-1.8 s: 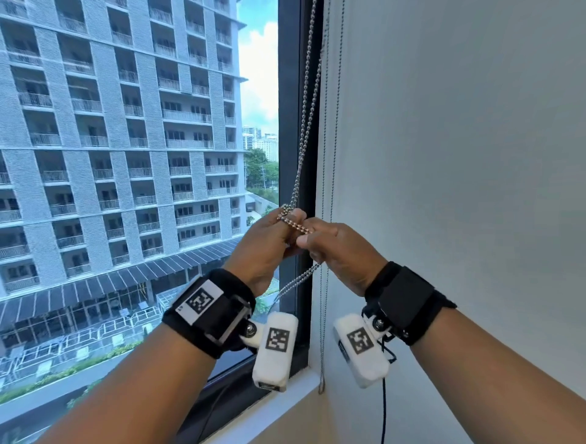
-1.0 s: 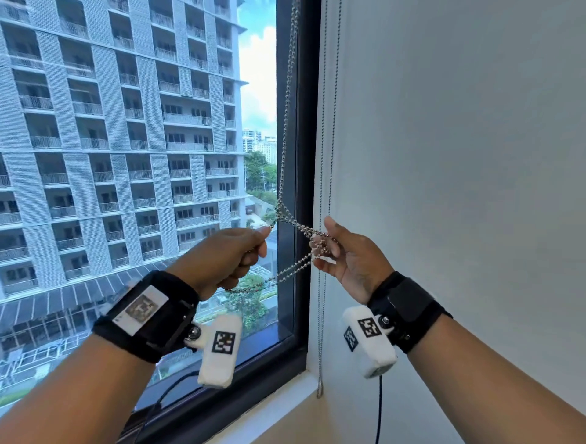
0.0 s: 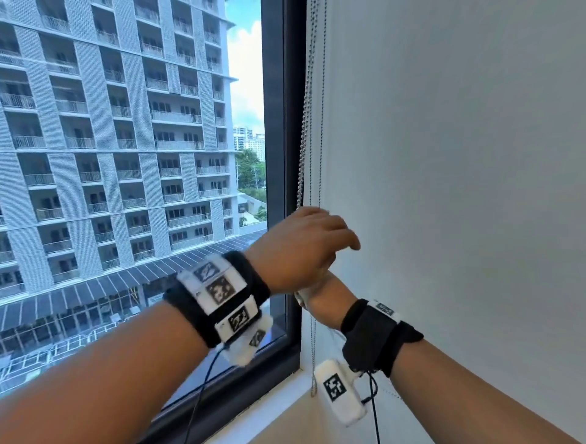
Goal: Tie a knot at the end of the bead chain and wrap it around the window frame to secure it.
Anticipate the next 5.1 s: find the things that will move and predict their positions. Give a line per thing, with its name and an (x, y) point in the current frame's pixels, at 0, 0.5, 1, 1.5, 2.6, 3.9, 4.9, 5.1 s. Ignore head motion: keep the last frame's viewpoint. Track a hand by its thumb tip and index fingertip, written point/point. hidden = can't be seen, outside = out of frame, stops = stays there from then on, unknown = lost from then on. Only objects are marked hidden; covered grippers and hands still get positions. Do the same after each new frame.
silver bead chain: (300, 201) (302, 184) (258, 137) (301, 172) (333, 101) (344, 106) (309, 103) (309, 107)
left hand: (327, 250)/(352, 251) (287, 198)/(292, 187) (246, 163)/(251, 133) (303, 172)/(310, 177) (354, 171)/(331, 150) (339, 135)/(365, 125) (291, 111)/(282, 100) (243, 97)/(235, 109)
right hand: (293, 281)/(296, 294) (314, 186)/(318, 196) (268, 135)/(273, 148) (290, 136)/(293, 150) (337, 67)/(333, 77) (335, 122)/(342, 125) (333, 144)/(334, 162) (339, 140)/(339, 160)

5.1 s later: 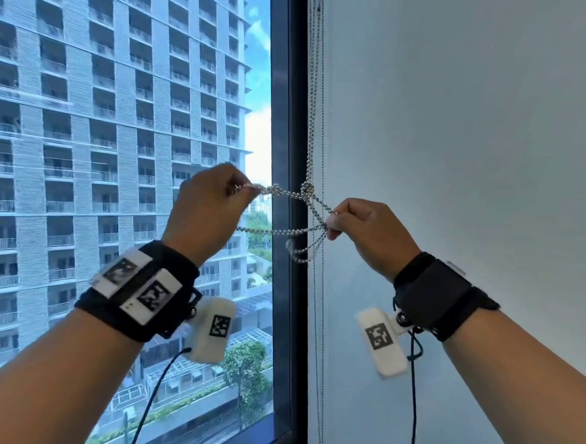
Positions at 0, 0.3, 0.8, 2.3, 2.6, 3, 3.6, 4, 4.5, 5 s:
silver bead chain: (307, 192) (316, 198) (335, 232) (318, 220) (304, 216) (323, 178) (268, 152) (258, 157) (297, 164) (302, 185)
left hand: (254, 186)/(247, 195) (251, 180)/(248, 218) (286, 249)/(271, 281) (369, 281)/(374, 275) (361, 283)/(313, 297) (292, 197)/(305, 198) (242, 172)/(254, 148) (265, 181)/(255, 192) (312, 185)/(307, 183) (302, 210)/(302, 217)
right hand: (333, 218)/(334, 234) (329, 226)/(333, 243) (351, 220)/(325, 236) (316, 307)/(314, 322) (317, 302)/(311, 315) (342, 179)/(334, 188) (289, 154)/(286, 164) (281, 143)/(276, 148) (305, 171)/(304, 170) (298, 206)/(301, 191)

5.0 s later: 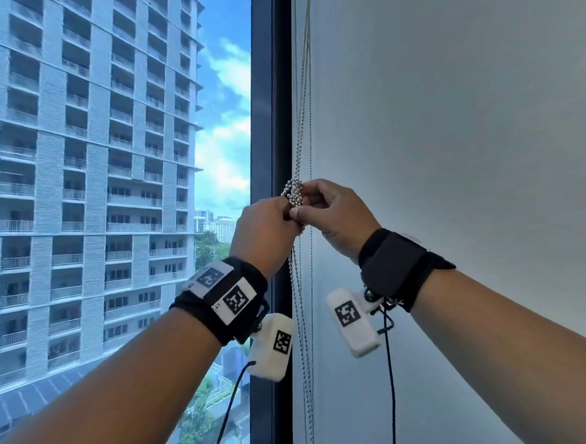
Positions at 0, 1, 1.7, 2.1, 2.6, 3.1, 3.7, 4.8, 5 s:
silver bead chain: (294, 192) (351, 201) (362, 192) (364, 201) (355, 238) (358, 275) (379, 176) (253, 59) (261, 65)
left hand: (292, 218)/(292, 226) (342, 214)/(352, 228) (330, 215)/(345, 223) (338, 247)/(343, 270) (322, 330)/(316, 362) (357, 326)/(335, 300) (357, 191)/(370, 178) (246, 77)/(256, 70) (239, 89)/(249, 62)
right hand: (291, 213)/(293, 198) (345, 217)/(347, 227) (355, 221)/(357, 217) (365, 218)/(367, 216) (358, 230)/(345, 220) (351, 241)/(342, 254) (381, 177)/(392, 190) (271, 44)/(270, 56) (272, 51)/(269, 61)

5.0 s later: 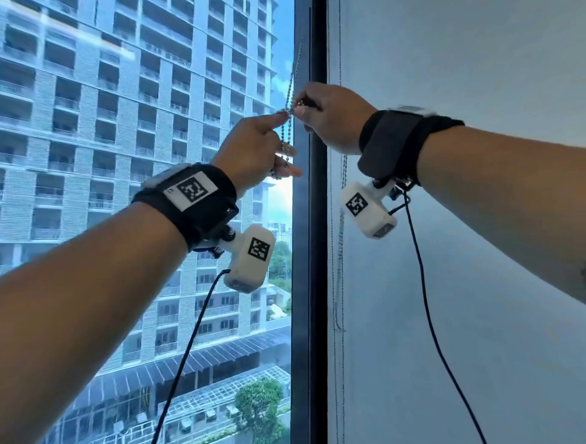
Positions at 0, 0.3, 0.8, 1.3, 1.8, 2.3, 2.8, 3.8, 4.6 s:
silver bead chain: (289, 115) (265, 128) (312, 126) (324, 174) (316, 161) (313, 172) (314, 165) (309, 178) (340, 235)
left hand: (270, 140)/(281, 114) (262, 153)/(267, 150) (303, 137)/(307, 173) (331, 156)/(326, 178) (316, 170)/(307, 174) (316, 186)/(301, 183) (311, 177)/(307, 177) (320, 194)/(301, 189) (286, 246)/(279, 246)
right hand: (297, 104)/(297, 110) (270, 113)/(272, 114) (327, 125)/(328, 122) (341, 155)/(331, 172) (324, 163)/(333, 173) (312, 171)/(318, 181) (311, 171)/(321, 181) (316, 186)/(314, 174) (336, 210)/(328, 218)

